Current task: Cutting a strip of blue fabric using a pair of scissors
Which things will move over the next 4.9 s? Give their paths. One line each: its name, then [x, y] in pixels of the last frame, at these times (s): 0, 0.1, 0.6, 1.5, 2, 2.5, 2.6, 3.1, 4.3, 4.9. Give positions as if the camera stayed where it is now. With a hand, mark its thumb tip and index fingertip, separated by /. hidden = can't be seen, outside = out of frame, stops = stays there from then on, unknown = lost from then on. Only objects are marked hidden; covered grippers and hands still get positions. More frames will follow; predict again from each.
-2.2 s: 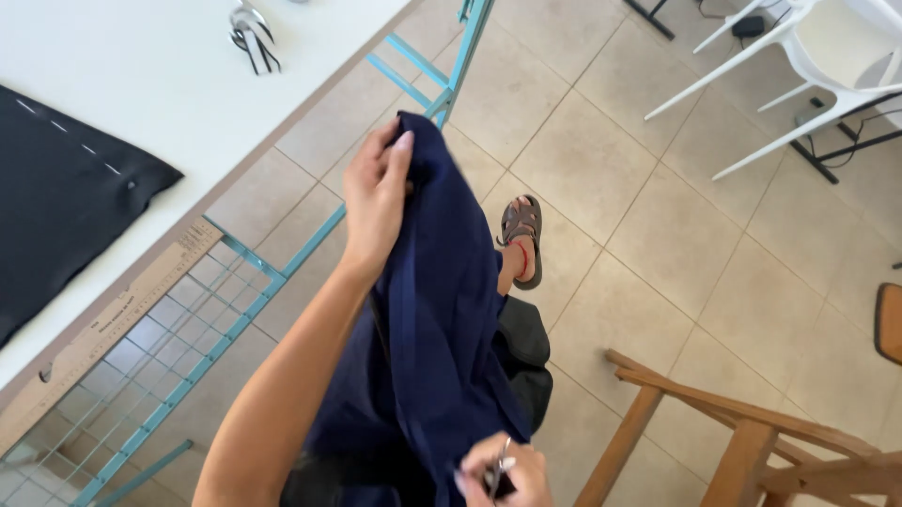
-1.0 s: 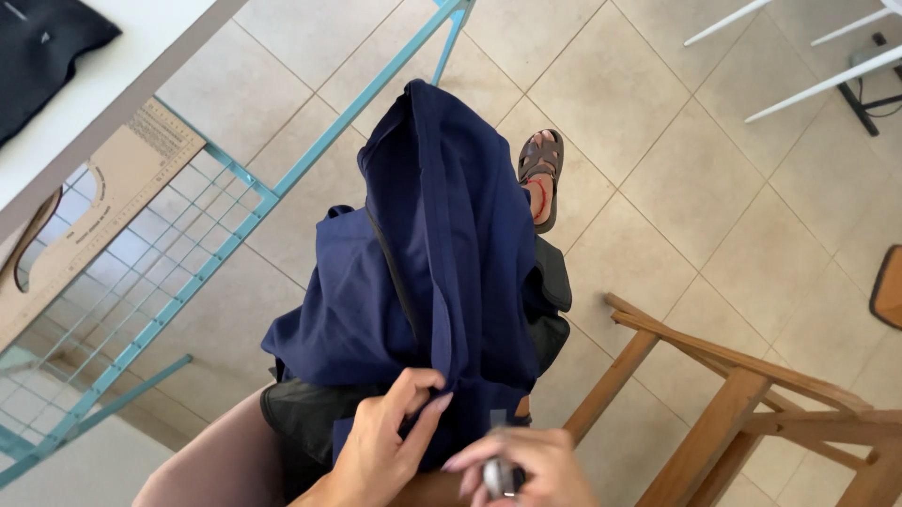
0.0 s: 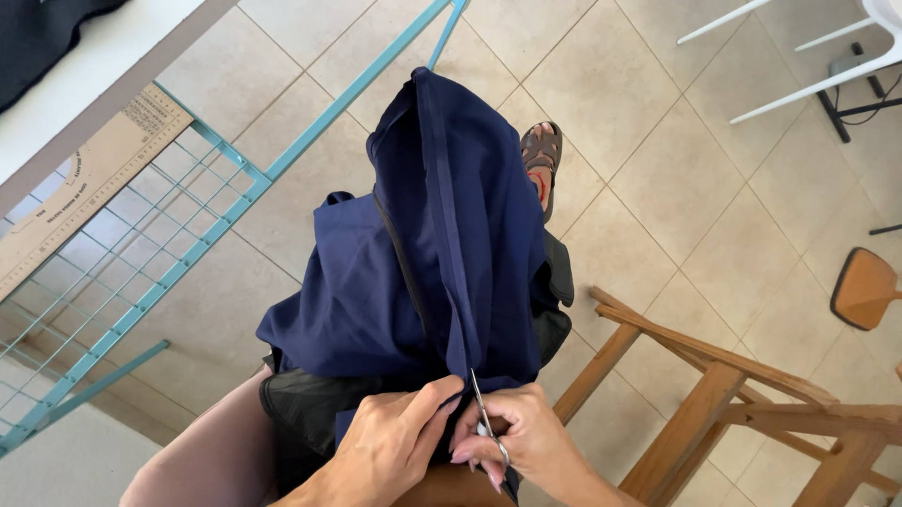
small metal scissors: [485, 418] [485, 420] [488, 419] [537, 381] [543, 408] [543, 418] [539, 423] [530, 435] [535, 440] [536, 433]
left hand: [449, 409]/[459, 391] [449, 411]/[460, 392] [451, 412]/[461, 395] [447, 401]/[448, 391] [491, 387]/[481, 382] [482, 383]/[483, 395] [496, 399]/[484, 395] [478, 386]/[478, 397] [478, 403]/[479, 394] [478, 399]/[476, 407]
right hand: [445, 455]/[464, 451] [449, 461]/[461, 451] [447, 459]/[466, 450] [506, 357]/[506, 360] [509, 381]/[512, 382] [513, 387]/[515, 391] [511, 395]/[511, 396] [498, 408]/[501, 406] [502, 417]/[504, 410] [506, 416]/[508, 408]

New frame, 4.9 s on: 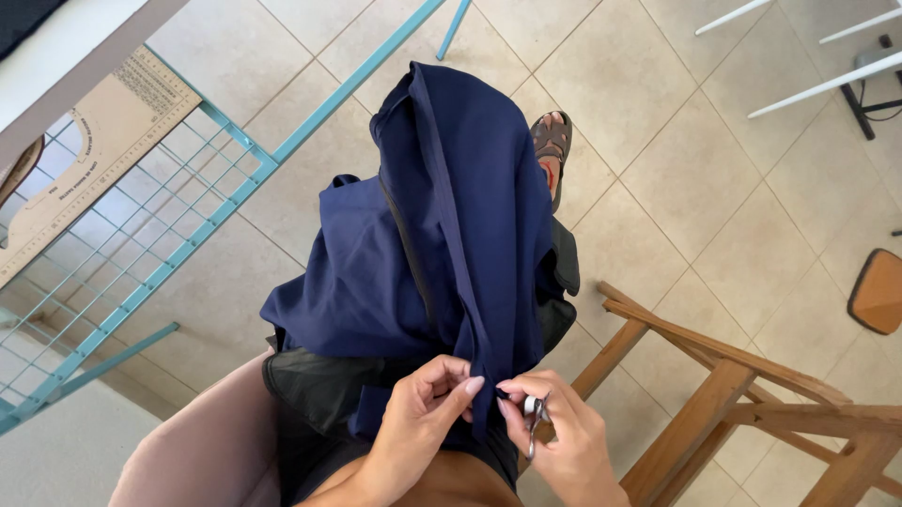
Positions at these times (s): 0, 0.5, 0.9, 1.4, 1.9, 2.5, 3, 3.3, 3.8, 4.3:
left hand: [478, 381]/[476, 389] [501, 402]/[503, 386] [500, 415]/[501, 381] [497, 419]/[501, 387] [499, 421]/[498, 383] [500, 423]/[505, 387] [500, 422]/[505, 384] [501, 426]/[506, 383] [501, 428]/[504, 389] [501, 425]/[501, 394]
right hand: [506, 398]/[508, 389] [498, 477]/[538, 434] [501, 463]/[548, 436] [491, 458]/[542, 436] [488, 461]/[538, 435] [491, 448]/[539, 430] [489, 454]/[542, 423] [490, 444]/[545, 429] [493, 448]/[549, 427] [503, 453]/[558, 427]

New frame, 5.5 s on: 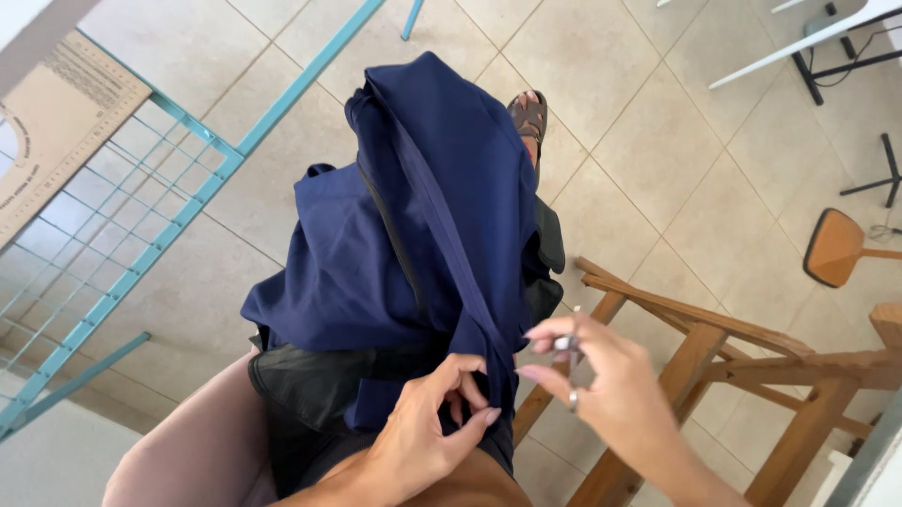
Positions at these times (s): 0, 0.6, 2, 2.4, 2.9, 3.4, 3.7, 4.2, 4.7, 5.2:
navy blue fabric garment: [409, 237] [418, 236] [425, 244] [425, 241] [422, 240] stops
small metal scissors: [574, 352] [557, 351] [603, 385] [629, 380] [569, 446] [544, 409] [542, 403] [541, 400] stops
left hand: [495, 412]/[490, 378] [498, 409]/[491, 384] [513, 381]/[492, 388] [523, 377]/[497, 388] [528, 384]/[497, 391] [523, 390]/[507, 396] [523, 391]/[510, 394] [524, 394]/[509, 395] [524, 395]/[510, 396] [526, 399]/[525, 389]
right hand: [519, 379]/[531, 349] [515, 355]/[529, 366] [553, 377]/[560, 374] [562, 395]/[593, 337] [541, 481]/[562, 418] [532, 443]/[548, 418] [533, 438]/[553, 410] [532, 433]/[553, 406] [531, 430]/[556, 406] [534, 424]/[559, 403]

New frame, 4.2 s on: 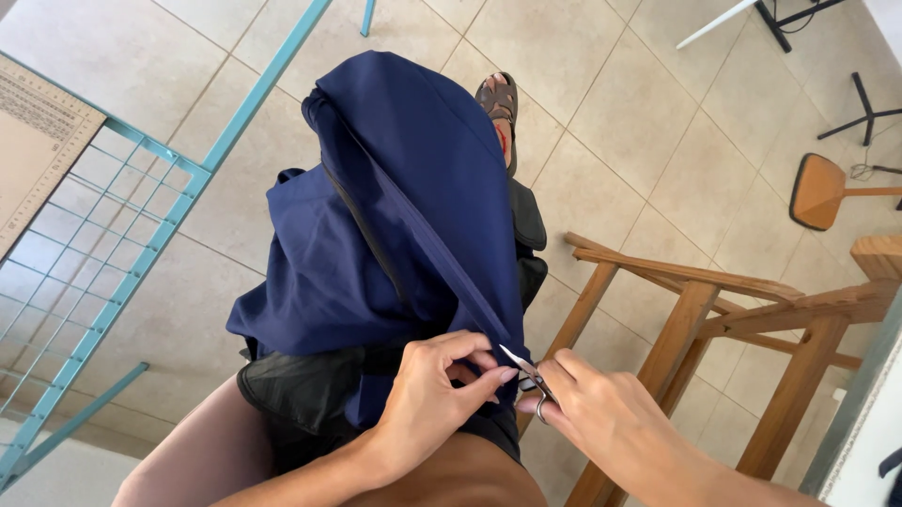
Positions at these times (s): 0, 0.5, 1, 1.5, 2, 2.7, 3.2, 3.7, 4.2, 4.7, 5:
left hand: [512, 370]/[498, 373] [513, 371]/[499, 373] [514, 374]/[512, 365] [520, 381]/[499, 379] [521, 382]/[495, 375] [526, 387]/[497, 376] [528, 390]/[505, 374] [527, 391]/[504, 373] [527, 394]/[516, 362] [526, 395]/[517, 360] [525, 398]/[524, 344]
right hand: [529, 408]/[547, 379] [528, 405]/[550, 379] [530, 399]/[552, 376] [532, 399]/[553, 371] [536, 399]/[554, 374] [527, 406]/[550, 372] [544, 398]/[553, 378] [540, 400]/[555, 386] [530, 405]/[554, 382] [531, 403]/[561, 384] [536, 398]/[562, 382]

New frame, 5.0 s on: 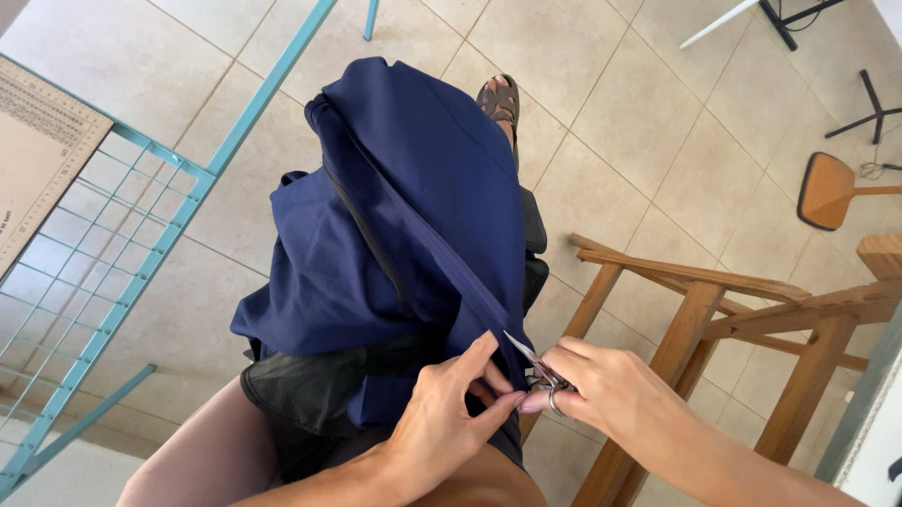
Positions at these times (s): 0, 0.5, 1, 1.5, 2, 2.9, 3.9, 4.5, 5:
navy blue fabric garment: [392, 234] [391, 234] [392, 235] [392, 235] [392, 234] [392, 233] [422, 230] [408, 248] [388, 264]
small metal scissors: [538, 365] [539, 365] [542, 367] [545, 363] [546, 358] [536, 333] [506, 346] [517, 378] [545, 406]
left hand: [522, 399]/[521, 346] [521, 401]/[514, 361] [521, 404]/[515, 351] [525, 406]/[511, 359] [523, 406]/[513, 346] [477, 377]/[477, 313] [489, 364]/[451, 359] [469, 400]/[444, 410] [471, 432]/[453, 446]
right hand: [535, 400]/[561, 383] [530, 407]/[555, 380] [548, 400]/[557, 377] [559, 389]/[569, 383] [567, 380]/[574, 379] [500, 354]/[516, 349] [473, 357]/[479, 357] [482, 383]/[476, 387] [502, 423]/[511, 398]

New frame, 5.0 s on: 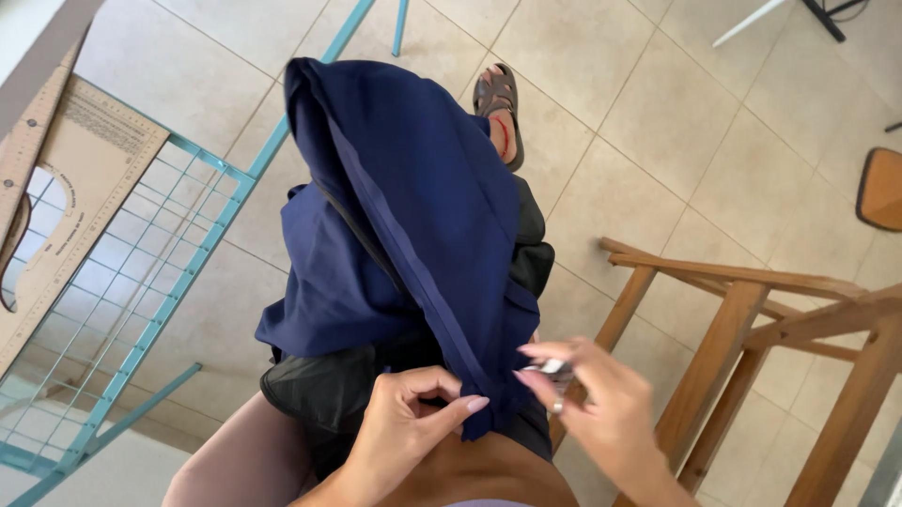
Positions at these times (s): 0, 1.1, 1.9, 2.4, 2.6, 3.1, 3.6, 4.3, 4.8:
small metal scissors: [555, 372] [514, 428] [513, 422] [519, 421] [524, 425] [525, 429] [525, 425] [533, 420] [535, 420]
left hand: [483, 400]/[466, 414] [486, 430]/[493, 412] [487, 434]/[491, 402] [484, 430]/[486, 415] [482, 429]/[478, 413] [493, 448]/[485, 406] [493, 447]/[490, 401] [486, 437]/[485, 417] [468, 433]/[489, 404]
right hand: [513, 390]/[521, 363] [487, 453]/[530, 433] [485, 443]/[534, 431] [492, 453]/[534, 425] [501, 462]/[537, 425] [496, 465]/[540, 437] [498, 452]/[541, 431] [514, 452]/[554, 430] [517, 450]/[557, 429]

